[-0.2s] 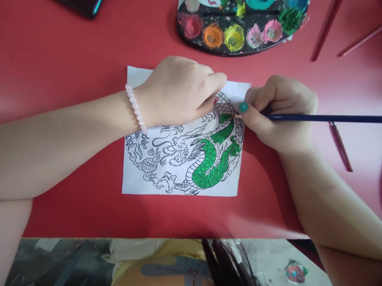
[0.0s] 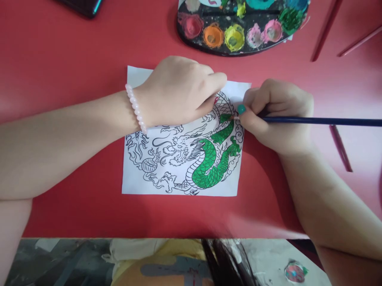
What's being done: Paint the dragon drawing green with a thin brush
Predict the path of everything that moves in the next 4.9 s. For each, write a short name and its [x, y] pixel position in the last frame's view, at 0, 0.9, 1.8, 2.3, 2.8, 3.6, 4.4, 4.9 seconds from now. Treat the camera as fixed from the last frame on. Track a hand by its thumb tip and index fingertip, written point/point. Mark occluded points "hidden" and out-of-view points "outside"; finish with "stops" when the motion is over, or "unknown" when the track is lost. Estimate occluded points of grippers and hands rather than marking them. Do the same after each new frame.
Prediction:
long blue paintbrush: [320, 121] [325, 120] [333, 111] [328, 116] [334, 116] outside outside outside
left hand: [212, 96]/[206, 96] [213, 96]/[205, 96] [213, 97]/[205, 98] [213, 98]/[205, 97] [215, 95]/[208, 93] [212, 78]/[211, 84] [214, 78]/[207, 81] [215, 79]/[207, 83]
right hand: [240, 111]/[261, 118] [244, 114]/[264, 119] [253, 102]/[275, 111] [248, 108]/[267, 114] [248, 107]/[271, 113] [245, 111]/[270, 114] [247, 108]/[271, 111] [248, 109]/[271, 111]

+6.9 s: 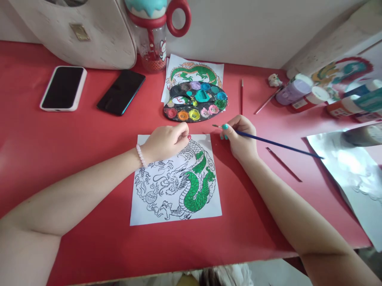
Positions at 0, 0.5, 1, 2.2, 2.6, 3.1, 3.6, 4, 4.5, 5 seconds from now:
long blue paintbrush: [267, 141] [251, 127] [250, 125] [259, 122] [268, 121] [250, 133] [263, 138] [259, 140] [256, 140] [254, 141]
right hand: [223, 125]/[228, 130] [237, 111]/[233, 114] [232, 117]/[233, 112] [239, 113]/[239, 111] [248, 109]/[244, 115] [228, 128]/[224, 139] [211, 140]/[218, 149] stops

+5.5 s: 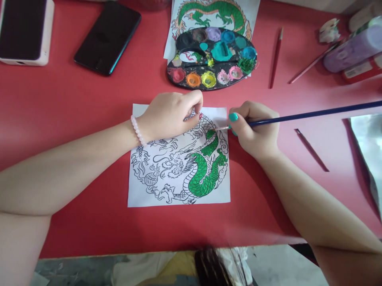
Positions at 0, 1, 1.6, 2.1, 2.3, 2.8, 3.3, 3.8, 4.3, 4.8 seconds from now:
long blue paintbrush: [303, 115] [301, 114] [300, 115] [298, 114] [299, 116] [300, 114] [299, 116] [296, 118] [296, 117] [293, 120]

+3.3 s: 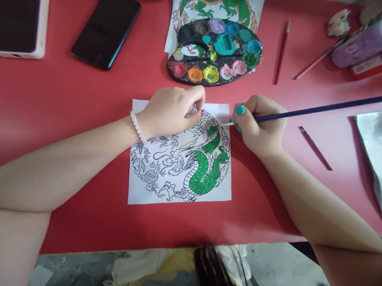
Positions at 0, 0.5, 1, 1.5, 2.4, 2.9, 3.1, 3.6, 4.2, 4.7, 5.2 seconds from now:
long blue paintbrush: [307, 111] [304, 114] [304, 113] [300, 115] [303, 112] [301, 114] [301, 114] [298, 115] [296, 114] stops
right hand: [237, 105]/[244, 124] [233, 112]/[244, 126] [234, 109]/[243, 125] [231, 112]/[243, 126] [238, 107]/[245, 125] [236, 107]/[243, 126] [238, 106]/[245, 125] [236, 106]/[242, 124] [236, 106]/[241, 123] [238, 104]/[244, 122] [239, 103]/[245, 123]

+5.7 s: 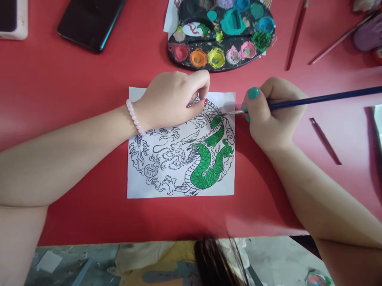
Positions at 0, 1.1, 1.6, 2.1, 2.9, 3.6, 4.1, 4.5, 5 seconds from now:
long blue paintbrush: [316, 99] [316, 101] [315, 101] [313, 104] [321, 100] outside [366, 89] [357, 89] [354, 89]
left hand: [201, 102]/[202, 101] [202, 101]/[202, 99] [202, 102]/[202, 99] [201, 102]/[202, 100] [199, 102]/[200, 99] [199, 101]/[199, 99] [200, 92]/[196, 92] [196, 66]/[190, 66] [178, 32]/[169, 38]
right hand: [252, 88]/[256, 112] [253, 88]/[256, 113] [253, 89]/[258, 113] [253, 90]/[256, 113] [251, 89]/[253, 114] [252, 92]/[258, 115] [271, 76]/[263, 107] [273, 75]/[259, 107] [285, 66]/[257, 103]

